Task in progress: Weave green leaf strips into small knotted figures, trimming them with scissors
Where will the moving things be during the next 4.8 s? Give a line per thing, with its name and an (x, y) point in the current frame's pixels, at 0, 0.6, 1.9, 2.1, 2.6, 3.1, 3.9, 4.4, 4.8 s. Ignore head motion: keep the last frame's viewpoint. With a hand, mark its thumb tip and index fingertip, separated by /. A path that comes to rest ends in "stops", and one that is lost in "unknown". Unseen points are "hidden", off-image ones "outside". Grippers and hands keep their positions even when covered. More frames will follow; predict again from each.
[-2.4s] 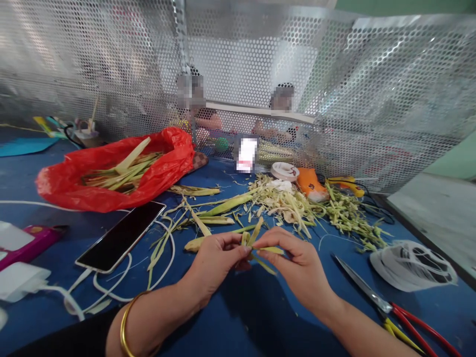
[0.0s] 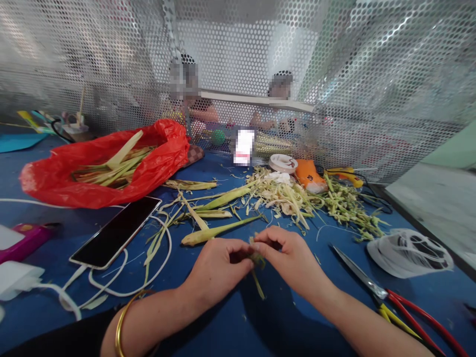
knotted green leaf strip figure: (255, 254) (265, 273) (245, 243) (245, 226) (249, 229) (249, 229) (254, 232) (257, 248) (255, 256)
left hand: (205, 264)/(213, 267) (224, 280)/(208, 295) (213, 242)/(204, 259) (203, 229)/(203, 234) (203, 235)/(200, 227) (208, 237)/(206, 244) (205, 233)/(202, 227) (202, 232)/(202, 233) (205, 237)/(203, 233)
right hand: (210, 244)/(210, 250) (213, 239)/(215, 248) (229, 223)/(228, 225) (210, 255)/(213, 267) (196, 255)/(196, 266) (197, 249)/(197, 262) (211, 242)/(213, 252) (204, 257)/(202, 274) (197, 259)/(199, 276)

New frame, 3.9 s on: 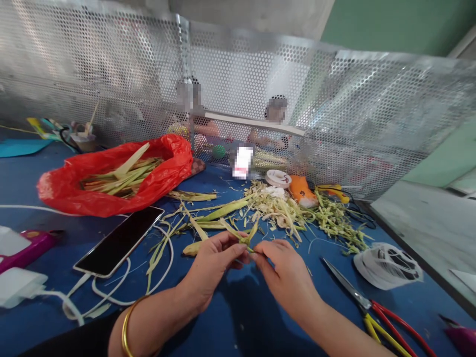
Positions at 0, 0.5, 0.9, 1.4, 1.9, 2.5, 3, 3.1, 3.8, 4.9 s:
knotted green leaf strip figure: (248, 243) (250, 258) (248, 266) (241, 254) (238, 254) (241, 263) (244, 273) (241, 262) (238, 246) (238, 246)
left hand: (205, 243)/(202, 238) (202, 243)/(202, 244) (204, 248)/(202, 244) (200, 242)/(200, 234) (208, 252)/(205, 258) (215, 270)/(211, 275) (213, 267)/(207, 282) (207, 250)/(206, 264) (206, 250)/(203, 244) (207, 247)/(205, 247)
right hand: (210, 252)/(212, 262) (203, 266)/(201, 282) (197, 269)/(198, 285) (206, 248)/(208, 251) (206, 247)/(204, 255) (204, 249)/(204, 253) (207, 247)/(207, 255) (224, 231)/(214, 231) (189, 265)/(186, 269) (208, 247)/(208, 259)

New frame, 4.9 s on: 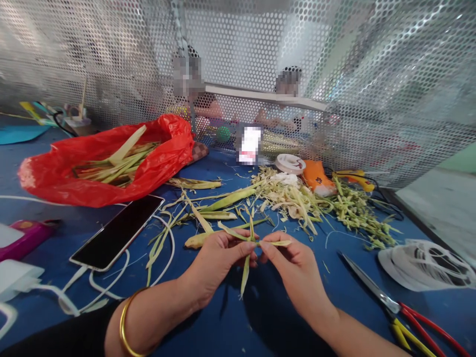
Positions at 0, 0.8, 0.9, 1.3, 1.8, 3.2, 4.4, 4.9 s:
knotted green leaf strip figure: (253, 243) (259, 258) (260, 259) (261, 257) (262, 259) (250, 246) (261, 262) (255, 249)
left hand: (216, 244)/(213, 242) (224, 260)/(217, 259) (224, 259)/(217, 258) (221, 255)/(218, 258) (222, 251)/(219, 261) (207, 233)/(209, 244) (218, 257)/(216, 263) (209, 234)/(210, 247)
right hand: (217, 243)/(217, 255) (217, 243)/(223, 255) (218, 242)/(225, 254) (221, 238)/(228, 252) (218, 239)/(226, 254) (210, 248)/(215, 267) (221, 233)/(219, 242) (216, 247)/(217, 258)

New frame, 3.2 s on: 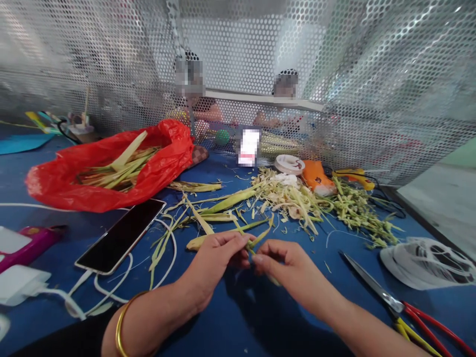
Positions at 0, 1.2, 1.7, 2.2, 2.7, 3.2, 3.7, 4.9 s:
knotted green leaf strip figure: (250, 246) (261, 262) (255, 249) (258, 249) (257, 251) (256, 256) (250, 240) (267, 268)
left hand: (206, 235)/(209, 245) (219, 257)/(217, 264) (209, 235)/(210, 248) (208, 241)/(205, 248) (212, 241)/(208, 250) (220, 257)/(216, 258) (210, 239)/(205, 239) (223, 269)/(221, 275)
right hand: (210, 249)/(215, 268) (221, 234)/(219, 242) (217, 248)/(217, 259) (223, 243)/(228, 257) (220, 244)/(220, 257) (223, 243)/(223, 255) (208, 257)/(214, 275) (219, 250)/(222, 260)

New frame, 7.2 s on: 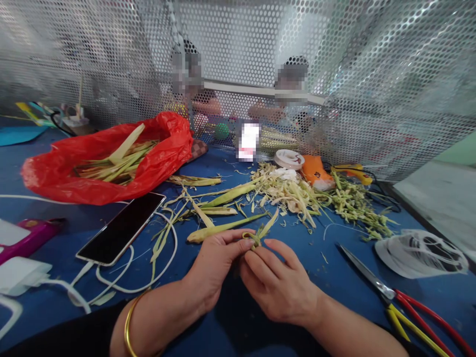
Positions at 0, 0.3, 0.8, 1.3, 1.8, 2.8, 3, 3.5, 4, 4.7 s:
left hand: (214, 243)/(211, 235) (215, 242)/(212, 236) (217, 242)/(212, 235) (208, 233)/(206, 230) (212, 241)/(211, 237) (219, 245)/(218, 240) (217, 243)/(216, 237) (208, 232)/(206, 230) (216, 243)/(205, 240) (209, 248)/(214, 247)
right hand: (207, 275)/(192, 266) (218, 243)/(216, 250) (217, 238)/(220, 249) (222, 235)/(215, 222) (221, 245)/(209, 249) (215, 240)/(217, 251) (213, 240)/(216, 244) (220, 229)/(217, 229) (215, 238)/(217, 245) (215, 241)/(213, 231)

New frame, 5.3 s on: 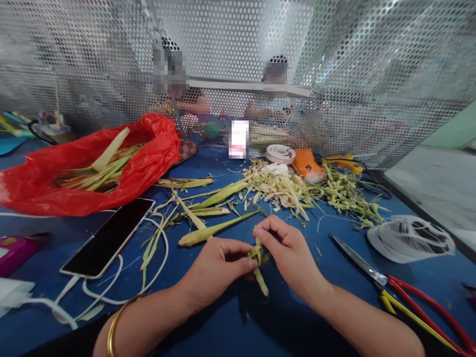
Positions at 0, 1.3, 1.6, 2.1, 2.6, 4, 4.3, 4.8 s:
knotted green leaf strip figure: (257, 256) (247, 241) (237, 221) (240, 225) (240, 226) (241, 227) (241, 229) (241, 231)
left hand: (217, 265)/(222, 266) (206, 241)/(207, 246) (193, 227)/(196, 235) (198, 232)/(196, 242) (201, 233)/(199, 245) (199, 232)/(193, 223) (199, 233)/(192, 225) (197, 221)/(200, 229)
right hand: (212, 231)/(214, 242) (216, 228)/(215, 230) (187, 252)/(188, 252) (190, 243)/(191, 248) (188, 247)/(190, 250) (189, 250)/(192, 260) (187, 255)/(194, 273) (211, 228)/(212, 235)

